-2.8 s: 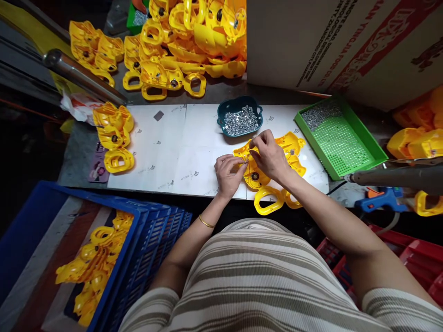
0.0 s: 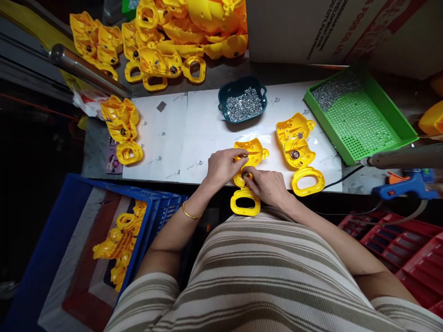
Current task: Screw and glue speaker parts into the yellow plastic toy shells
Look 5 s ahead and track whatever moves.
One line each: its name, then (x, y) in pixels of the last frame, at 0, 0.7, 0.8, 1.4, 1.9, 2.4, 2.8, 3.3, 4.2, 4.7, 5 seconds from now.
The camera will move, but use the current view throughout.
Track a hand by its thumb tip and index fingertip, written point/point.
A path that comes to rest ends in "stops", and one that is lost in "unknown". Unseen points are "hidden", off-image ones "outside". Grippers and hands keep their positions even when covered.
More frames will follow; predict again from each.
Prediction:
yellow plastic toy shell with handle: (247, 175) (244, 177) (245, 177) (241, 174) (256, 178) stops
grey electric screwdriver: (408, 159) (408, 159) (408, 159) (408, 159) (408, 159) (408, 159) (408, 159) (408, 159) (408, 159) outside hidden
left hand: (244, 158)/(247, 154) (246, 158)/(250, 154) (246, 159)/(249, 155) (247, 157)/(248, 154) (260, 160)/(261, 156) (259, 160)/(259, 157) (257, 161)/(258, 158) (260, 160)/(261, 156) (260, 159)/(260, 156) (260, 156)/(257, 152) (261, 156)/(258, 152)
right hand: (248, 179)/(245, 172) (252, 173)/(248, 170) (257, 168)/(253, 161) (253, 167)/(251, 154) (268, 167)/(263, 158) (263, 166)/(264, 158) (263, 165)/(260, 157) (264, 164)/(260, 158) (376, 179)/(385, 173) (403, 139)/(398, 141) (429, 123)/outside

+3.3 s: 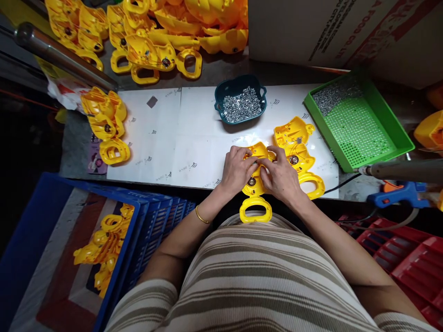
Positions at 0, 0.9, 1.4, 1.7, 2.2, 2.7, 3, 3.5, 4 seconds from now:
grey electric screwdriver: (408, 171) (408, 171) outside outside outside outside outside outside outside
right hand: (262, 169)/(257, 162) (379, 191)/(388, 186) (406, 151)/(399, 152) (436, 137)/outside outside outside outside (441, 93)/(428, 97) (434, 97)/(423, 100)

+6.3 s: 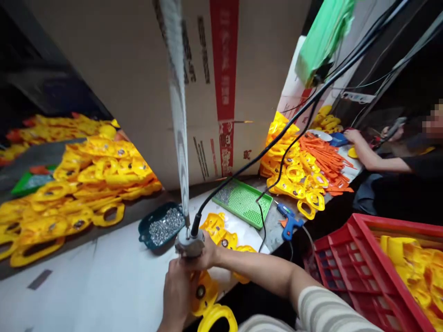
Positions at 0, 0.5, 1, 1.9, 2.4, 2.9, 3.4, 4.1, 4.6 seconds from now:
yellow plastic toy shell with handle: (205, 295) (203, 285) (201, 273) (207, 299) (207, 299) (203, 293) (190, 292) (183, 281) (183, 281)
yellow plastic toy shell with handle: (227, 242) (227, 242) (227, 242) (227, 242) (227, 242) (227, 242) (227, 242) (233, 251) (234, 251)
grey electric screwdriver: hidden (213, 226) (216, 245) (222, 240) (239, 229) (259, 216) (266, 213) (270, 215) (275, 215)

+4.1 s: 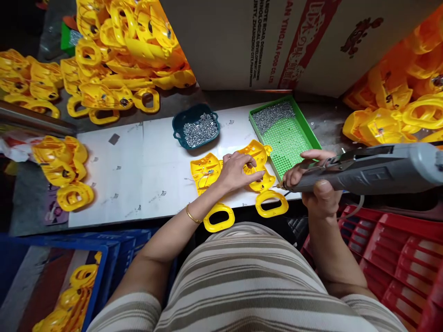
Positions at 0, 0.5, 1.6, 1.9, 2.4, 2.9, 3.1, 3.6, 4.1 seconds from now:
grey electric screwdriver: (370, 172) (381, 176) (405, 158) (388, 135) (354, 128) (352, 126) (373, 135) (365, 142) (353, 142)
left hand: (260, 172)/(254, 169) (252, 164)/(253, 158) (256, 161)/(259, 157) (258, 160)/(261, 153) (257, 159)/(258, 154) (258, 159)/(258, 155) (259, 159)/(259, 156) (260, 159)/(260, 158) (259, 161)/(259, 159)
right hand: (319, 184)/(307, 157) (328, 186)/(317, 159) (332, 152)/(341, 140) (335, 139)/(332, 132) (310, 134)/(309, 127) (305, 139)/(306, 127) (316, 141)/(322, 127) (335, 143)/(329, 130) (322, 146)/(319, 131)

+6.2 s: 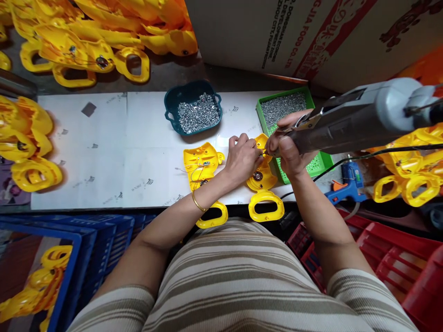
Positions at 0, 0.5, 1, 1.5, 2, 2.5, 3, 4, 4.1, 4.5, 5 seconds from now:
yellow plastic toy shell with handle: (205, 177) (205, 177) (205, 177) (207, 189) (211, 184) stops
yellow plastic toy shell with handle: (262, 176) (261, 176) (253, 177) stops
grey electric screwdriver: hidden hidden hidden (356, 179) (386, 216) (386, 219) (391, 227) (361, 233) (361, 232) (357, 228) (355, 223)
left hand: (263, 155)/(258, 157) (260, 155)/(257, 155) (257, 154)/(255, 156) (224, 193)/(225, 162) (212, 136)/(212, 124) (204, 116)/(202, 112) (230, 158)/(235, 153) (252, 196)/(257, 183) stops

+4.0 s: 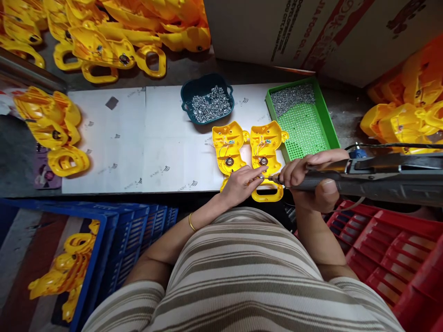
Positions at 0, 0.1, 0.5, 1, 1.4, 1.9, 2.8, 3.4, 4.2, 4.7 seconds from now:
grey electric screwdriver: (370, 180) (370, 179) (367, 177) (365, 172) (373, 167) (362, 154) (340, 147) (350, 167) (374, 179) (382, 178)
left hand: (262, 179)/(268, 168) (263, 179)/(268, 168) (263, 179)/(268, 169) (262, 179)/(268, 166) (270, 191)/(268, 178) (267, 205)/(277, 187) (267, 203)/(266, 196) (213, 109)/(213, 103) (210, 102)/(209, 101) (251, 164)/(254, 160)
right hand: (322, 183)/(316, 167) (323, 182)/(316, 167) (324, 181)/(319, 164) (313, 180)/(309, 162) (331, 170)/(326, 152) (304, 159)/(304, 144) (287, 162)/(291, 147) (318, 175)/(315, 156) (319, 183)/(318, 164) (332, 183)/(325, 163)

